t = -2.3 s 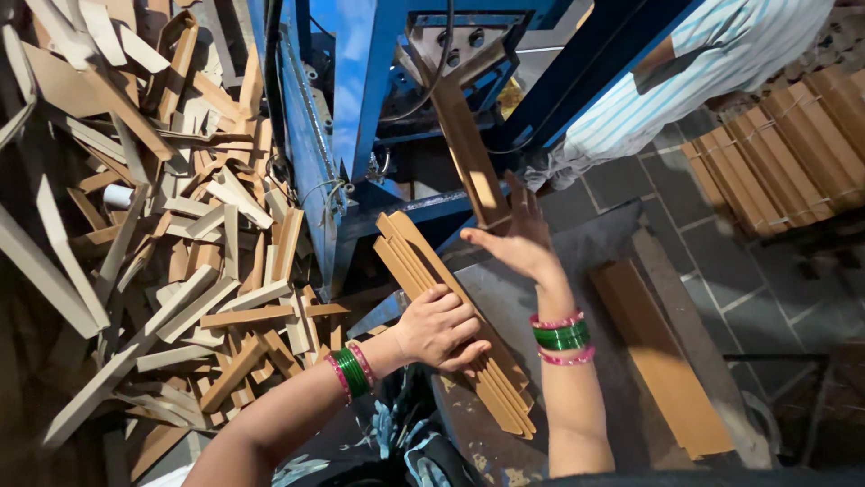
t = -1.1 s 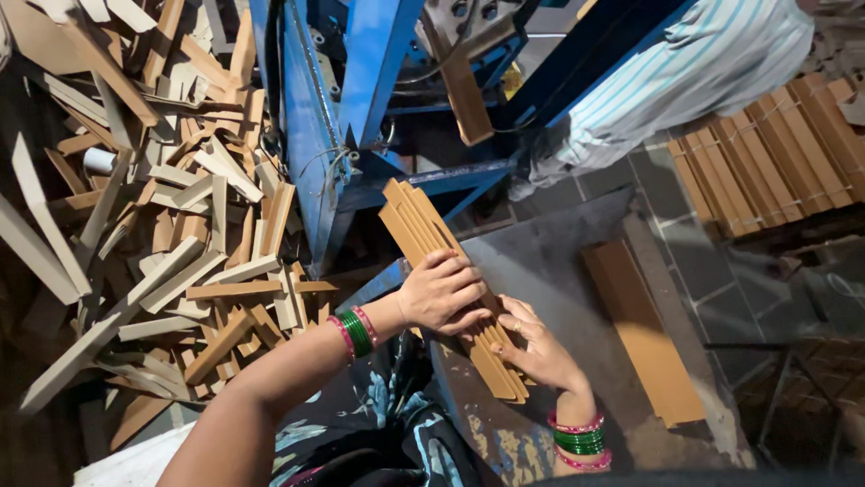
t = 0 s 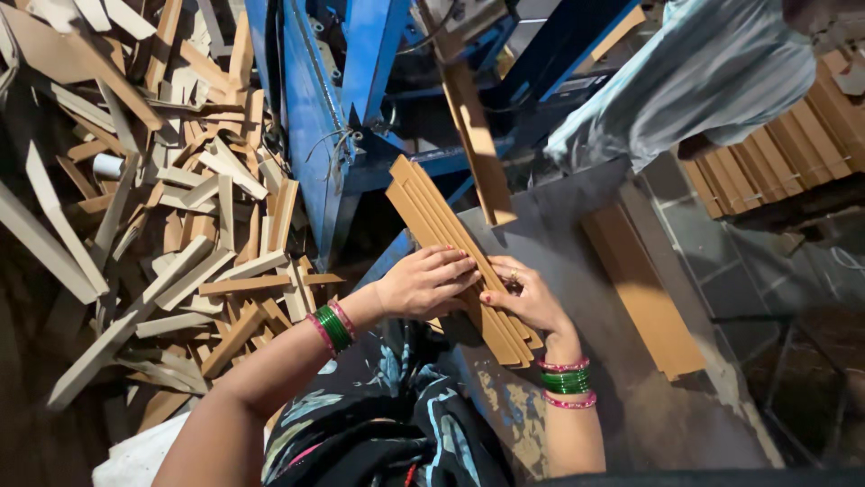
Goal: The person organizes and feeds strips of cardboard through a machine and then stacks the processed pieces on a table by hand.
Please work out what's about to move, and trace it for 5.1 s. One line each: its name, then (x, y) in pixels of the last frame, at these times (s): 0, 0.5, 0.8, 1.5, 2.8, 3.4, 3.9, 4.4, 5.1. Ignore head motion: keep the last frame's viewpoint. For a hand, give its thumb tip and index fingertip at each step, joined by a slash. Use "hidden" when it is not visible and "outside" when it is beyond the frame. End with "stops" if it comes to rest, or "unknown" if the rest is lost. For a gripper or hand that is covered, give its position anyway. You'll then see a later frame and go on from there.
stack of brown cardboard angle strips: (462, 264) (486, 331) (629, 373) (575, 269) (661, 275) stops
stack of brown cardboard angle strips: hidden (474, 157) (474, 157) (474, 157) (485, 168) (493, 181) (504, 250) (469, 263) (478, 290)
left hand: (458, 307)/(479, 276) (482, 361)/(512, 349) (582, 396)/(610, 364) (555, 339)/(562, 304) (481, 323)/(481, 290) (464, 308)/(461, 279) (483, 316)/(514, 283) (528, 391)/(543, 385) (438, 207)/(441, 182)
right hand: (484, 299)/(481, 273) (521, 392)/(525, 352) outside (552, 336)/(613, 289) (505, 208)/(514, 194) (532, 241)/(537, 230) (561, 348)/(565, 332) (592, 371)/(565, 342) (531, 354)/(536, 334)

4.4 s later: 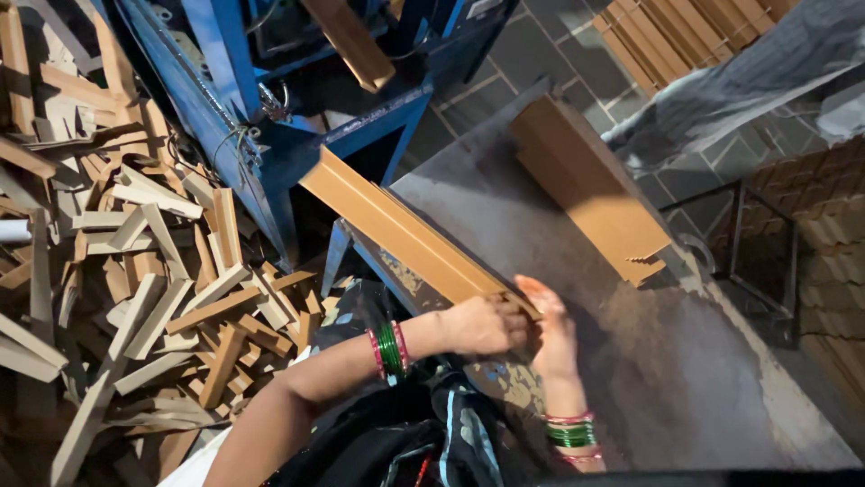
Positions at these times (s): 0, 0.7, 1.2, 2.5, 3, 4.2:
stack of brown cardboard angle strips: (412, 241) (429, 264) (415, 265) (408, 277) (410, 282) (462, 196)
brown cardboard angle strip: hidden hidden hidden (370, 85) (385, 155) hidden
left hand: (506, 344)/(518, 333) (362, 195)/(361, 168) (430, 293)/(413, 254) (433, 276)/(415, 263) (432, 278)/(413, 266) (418, 215)/(438, 198)
right hand: (562, 304)/(532, 284) (502, 307)/(502, 286) (477, 256)/(480, 245) (442, 225)/(454, 187) (432, 208)/(430, 197) (458, 276)/(490, 197)

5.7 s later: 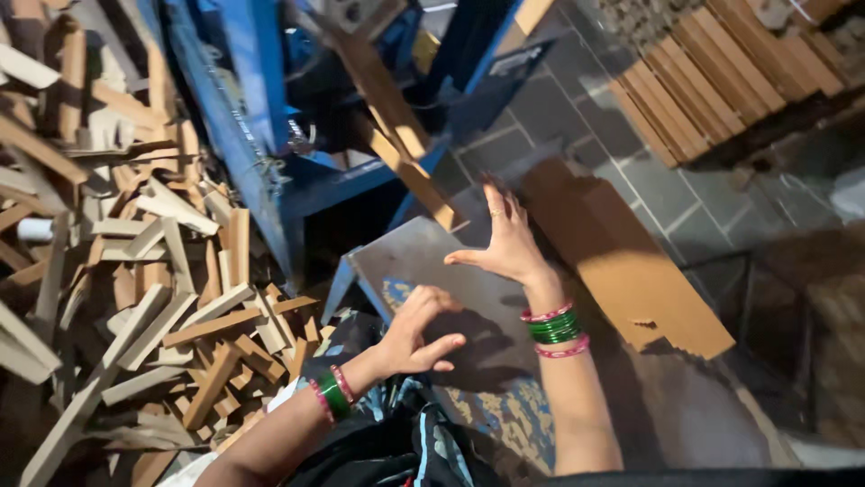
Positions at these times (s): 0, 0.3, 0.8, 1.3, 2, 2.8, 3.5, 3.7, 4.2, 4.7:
stack of brown cardboard angle strips: (412, 179) (412, 179) (407, 163) (438, 267) (412, 283) (410, 289) (409, 299) stops
brown cardboard angle strip: hidden hidden hidden hidden (379, 118) (391, 177) hidden hidden hidden hidden
brown cardboard angle strip: hidden hidden hidden hidden hidden hidden hidden (371, 119) (392, 146) (433, 229)
left hand: (461, 349)/(458, 315) (446, 328)/(443, 302) (448, 332)/(446, 306) (454, 342)/(449, 305) (444, 313)/(430, 299) (439, 308)/(423, 306) (441, 332)/(430, 301) (448, 322)/(430, 309) (449, 323)/(429, 312) (450, 319)/(434, 304)
right hand: (450, 261)/(491, 174) (425, 259)/(466, 173) (418, 229)/(439, 205) (486, 345)/(484, 316) (433, 268)/(474, 207) (435, 224)/(438, 210) (487, 375)/(485, 360) (490, 351)/(481, 325) (412, 228)/(452, 179) (491, 292)/(488, 273)

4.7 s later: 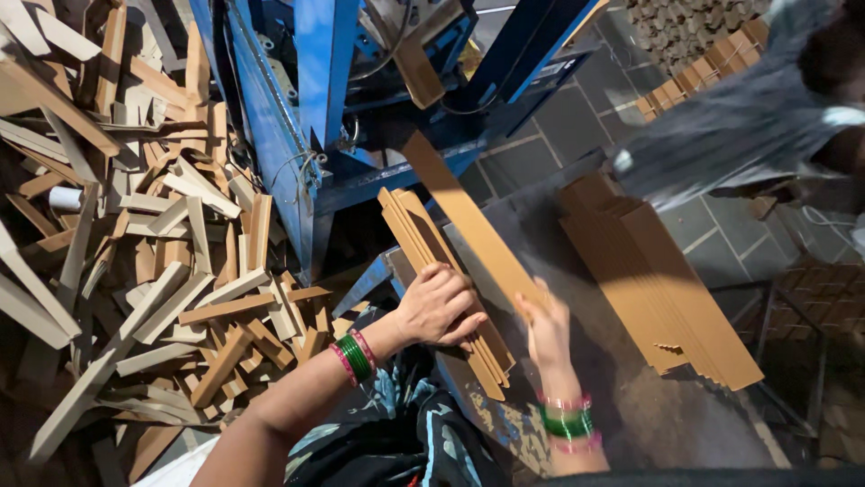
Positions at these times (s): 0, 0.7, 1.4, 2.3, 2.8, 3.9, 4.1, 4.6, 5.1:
stack of brown cardboard angle strips: (446, 291) (451, 290) (452, 289) (453, 283) (624, 312) (695, 269) (698, 260) stops
stack of brown cardboard angle strips: hidden hidden hidden hidden hidden (463, 188) (463, 188) (463, 188) (447, 177)
brown cardboard angle strip: hidden (434, 97) (447, 134) hidden hidden hidden hidden hidden hidden
left hand: (483, 319)/(468, 302) (486, 321)/(471, 301) (481, 319)/(473, 301) (453, 325)/(490, 300) (569, 353)/(569, 292) (497, 356)/(499, 325) (498, 354)/(500, 322) (467, 286)/(452, 253) (452, 278)/(437, 247)
right hand: (520, 296)/(518, 277) (515, 282)/(517, 235) (449, 208)/(485, 159) (498, 368)/(502, 327) (528, 388)/(600, 318) (683, 316)/(697, 257) (672, 297)/(731, 225) (478, 276)/(541, 202) (452, 231)/(485, 201)

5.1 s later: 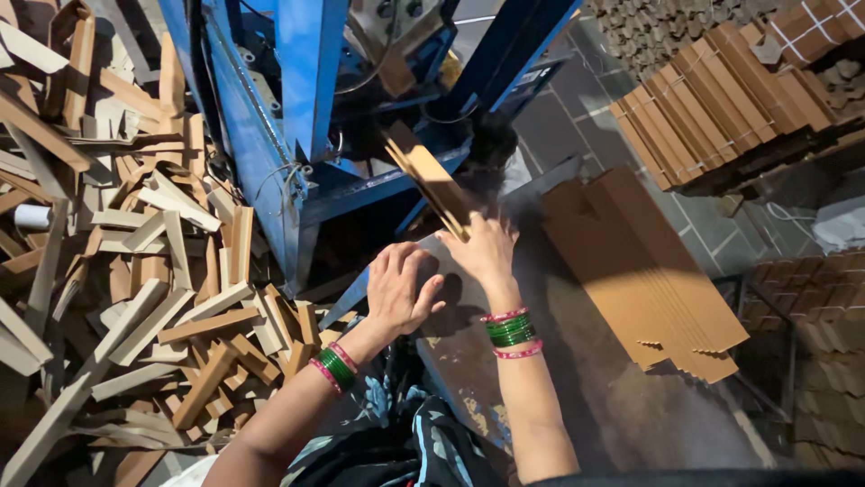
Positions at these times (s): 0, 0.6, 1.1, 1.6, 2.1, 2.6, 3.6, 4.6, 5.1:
stack of brown cardboard angle strips: (432, 183) (437, 204) (451, 217) (457, 224) (460, 197) (455, 208) (531, 344) (432, 316) (418, 298)
left hand: (440, 281)/(425, 251) (438, 280)/(424, 254) (439, 276)/(424, 250) (412, 188)/(403, 182) (446, 171)/(443, 166) (465, 186)/(460, 186) (531, 378)/(509, 333) (450, 329)/(405, 288) (442, 310)/(392, 267)
right hand: (439, 235)/(470, 205) (459, 263)/(466, 243) (482, 280)/(495, 263) (475, 297)/(517, 263) (488, 266)/(526, 229) (502, 203)/(488, 203) (554, 376)/(559, 356) (489, 283)/(502, 262) (451, 236)/(483, 191)

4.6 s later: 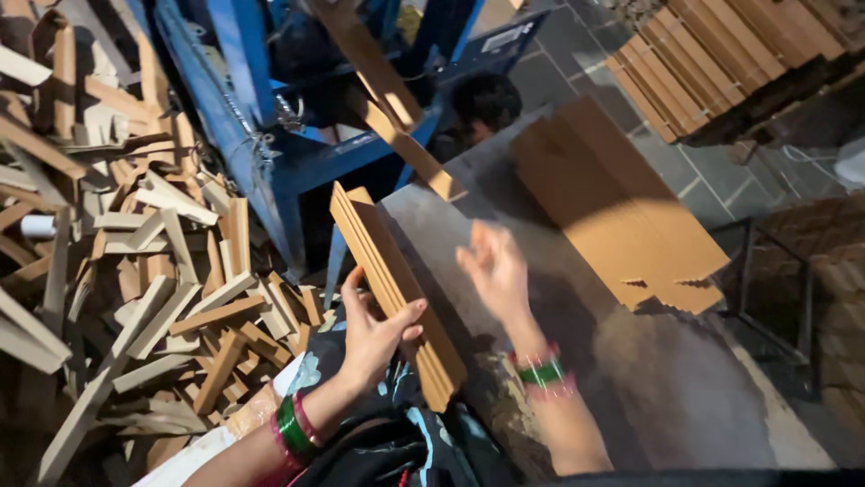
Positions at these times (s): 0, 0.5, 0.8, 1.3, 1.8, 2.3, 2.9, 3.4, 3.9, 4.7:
stack of brown cardboard angle strips: (399, 295) (382, 277) (385, 282) (397, 294) (415, 305) (435, 305) (559, 310) (609, 337) (511, 299) (690, 213)
pair of brown cardboard angle strips: (412, 152) (401, 156) (417, 166) (502, 260) (470, 267) hidden hidden hidden hidden hidden
left hand: (417, 307)/(372, 270) (408, 288)/(357, 250) (408, 291)/(361, 253) (426, 307)/(377, 262) (435, 315)/(392, 273) (430, 321)/(398, 279) (524, 385)/(507, 306) (566, 391)/(560, 309) (559, 358)/(547, 336) (562, 346)/(556, 334)
right hand: (461, 259)/(473, 237) (419, 214)/(446, 165) (428, 211)/(436, 192) (518, 316)/(524, 309) (497, 352)/(500, 338) (507, 359)/(508, 304) (539, 410)/(539, 369) (548, 374)/(561, 326) (535, 384)/(561, 319) (676, 268)/(718, 203)

